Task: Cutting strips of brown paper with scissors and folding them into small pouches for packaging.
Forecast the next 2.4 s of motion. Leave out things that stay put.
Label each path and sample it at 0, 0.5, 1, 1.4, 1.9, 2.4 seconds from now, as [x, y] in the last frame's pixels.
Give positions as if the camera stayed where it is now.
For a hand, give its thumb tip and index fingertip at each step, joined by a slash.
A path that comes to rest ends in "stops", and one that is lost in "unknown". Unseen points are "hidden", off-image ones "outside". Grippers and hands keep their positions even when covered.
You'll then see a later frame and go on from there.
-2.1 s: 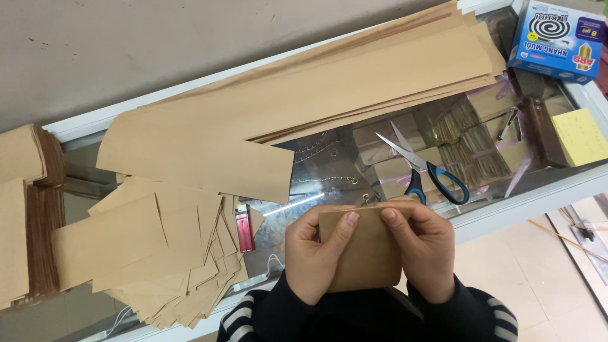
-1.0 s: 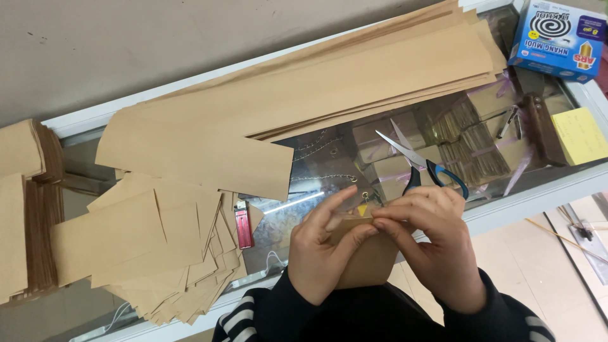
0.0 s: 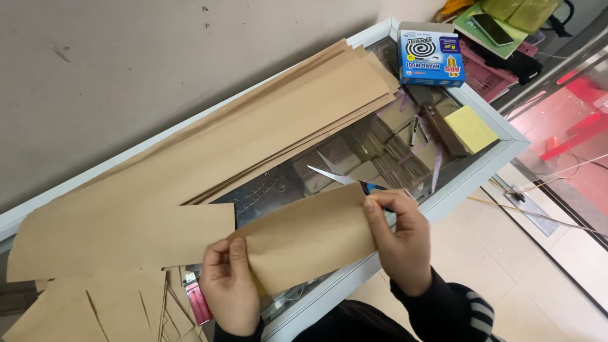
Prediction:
brown paper strip: [306, 239] [312, 223] [305, 251] [316, 262] [312, 263] [257, 273]
left hand: [238, 243]/[236, 245] [254, 239]/[237, 223] [278, 254]/[276, 242] [287, 270]/[292, 269] [286, 269]/[287, 271] [246, 272]/[241, 272]
right hand: [370, 202]/[368, 203] [374, 208]/[368, 208] [340, 247]/[351, 224] [342, 245]/[340, 248] [335, 248]/[335, 249] [346, 257]/[351, 224]

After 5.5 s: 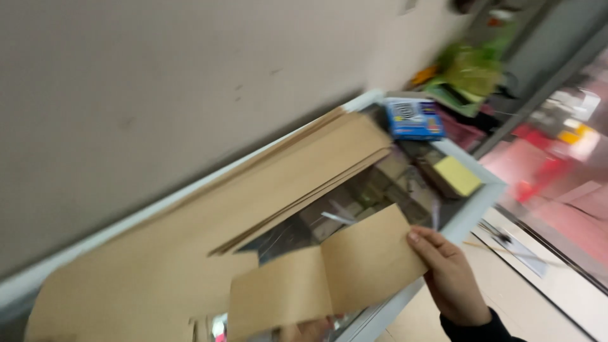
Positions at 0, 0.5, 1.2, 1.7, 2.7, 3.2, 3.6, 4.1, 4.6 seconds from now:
brown paper strip: [325, 276] [252, 281] [251, 270] [286, 272] [330, 288] [336, 290] [299, 282] [329, 280] [335, 279]
scissors with black and blue handles: [350, 222] [350, 222] [371, 245] [368, 220] [350, 234] stops
left hand: [314, 307]/[319, 307] [259, 299]/[270, 299] [265, 279]/[274, 280] [263, 304]/[268, 282] [323, 293]/[315, 283] [325, 290]/[327, 298] [286, 293]/[292, 305] [312, 291]/[314, 302] [330, 298]/[310, 275]
right hand: [412, 236]/[407, 232] [373, 246]/[370, 239] [396, 244]/[386, 235] [383, 230]/[380, 223] [335, 271]/[339, 273] [334, 280]/[337, 285] [366, 224]/[365, 226] [345, 266]/[351, 269] [355, 266]/[361, 269]

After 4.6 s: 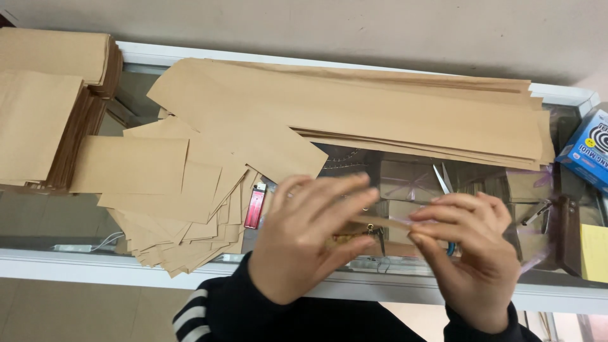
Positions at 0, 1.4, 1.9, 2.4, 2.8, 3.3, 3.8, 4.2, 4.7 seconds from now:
brown paper strip: [385, 224] [380, 233] [331, 214] [301, 201] [298, 202] [290, 194] [303, 196] stops
scissors with black and blue handles: [447, 190] [447, 190] [447, 190] [447, 190] [445, 212] [357, 269] [344, 256] [331, 250] [329, 248]
left hand: [369, 233]/[368, 200] [376, 292]/[367, 214] [333, 230]/[321, 219] [303, 212]/[312, 219] [301, 212]/[307, 212] [305, 200]/[318, 220] [324, 205]/[309, 184] stops
right hand: [412, 231]/[415, 239] [427, 217]/[378, 204] [419, 200]/[409, 214] [452, 230]/[457, 224] [443, 237]/[464, 227] [402, 331]/[383, 278] [380, 289]/[345, 259] [375, 280]/[344, 250] [375, 281]/[343, 254]

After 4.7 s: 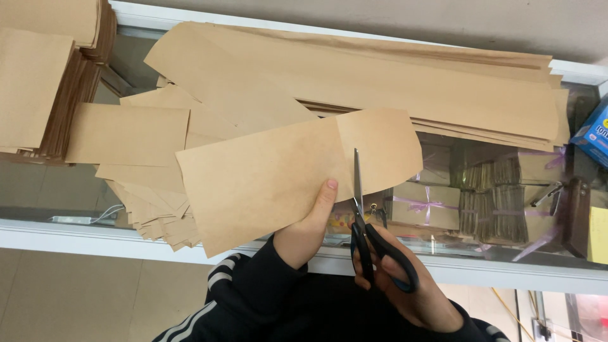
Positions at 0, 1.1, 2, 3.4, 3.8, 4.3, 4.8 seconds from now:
brown paper strip: [306, 173] [300, 173] [297, 170] [321, 173] [325, 170] [334, 169] [335, 171]
scissors with black and blue handles: [360, 218] [361, 217] [357, 218] [360, 201] stops
left hand: [330, 182]/[319, 162] [329, 182]/[316, 159] [324, 182]/[308, 162] [326, 188]/[330, 178] [326, 188]/[336, 183] [315, 218]/[327, 193] [314, 216]/[325, 193]
right hand: [384, 259]/[351, 232] [380, 261]/[359, 235] [371, 268]/[358, 235] [381, 243]/[349, 217] [379, 244]/[350, 222] [379, 246]/[353, 226] [370, 243]/[347, 212]

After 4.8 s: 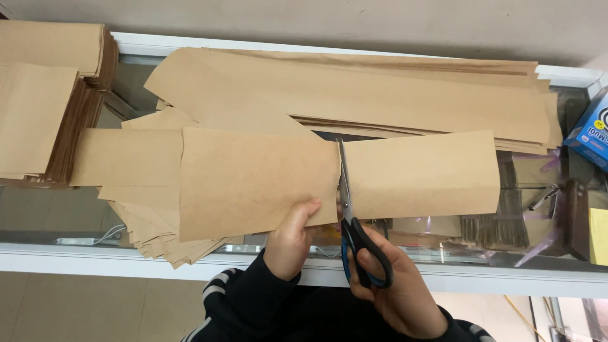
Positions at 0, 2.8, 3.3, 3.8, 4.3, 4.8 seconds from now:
brown paper strip: [328, 182] hidden hidden outside [193, 190] [188, 176]
scissors with black and blue handles: [347, 211] [469, 203] stops
right hand: [361, 251]/[339, 222] outside unknown

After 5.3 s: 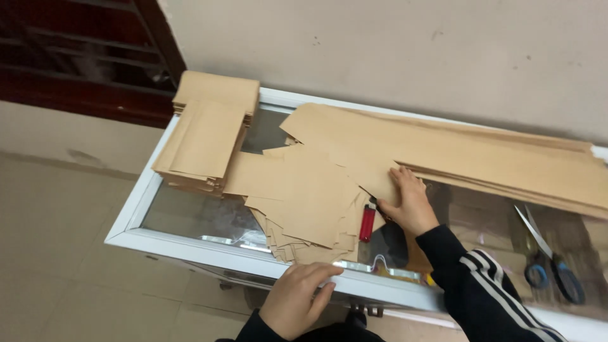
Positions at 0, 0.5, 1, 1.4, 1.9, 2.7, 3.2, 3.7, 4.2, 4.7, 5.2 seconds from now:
brown paper strip: [347, 155] [370, 129] [403, 173] [502, 270] [438, 246] [446, 266] [448, 264] [449, 264] [451, 266] stops
left hand: [332, 283]/[342, 271] [367, 251]/[366, 231] [401, 200]/[399, 192] [474, 293]/[470, 291] [409, 257]/[399, 243] [408, 250]/[411, 246] [407, 249]/[409, 251] [408, 250]/[410, 252] [411, 252]/[413, 254] stops
right hand: [381, 203]/[392, 171] [415, 207]/[415, 190] [449, 268]/[472, 228] [478, 270]/[462, 243] [444, 280]/[436, 264] [452, 258]/[450, 247] [462, 254]/[454, 255] [461, 253]/[454, 258] [463, 254]/[455, 259] stops

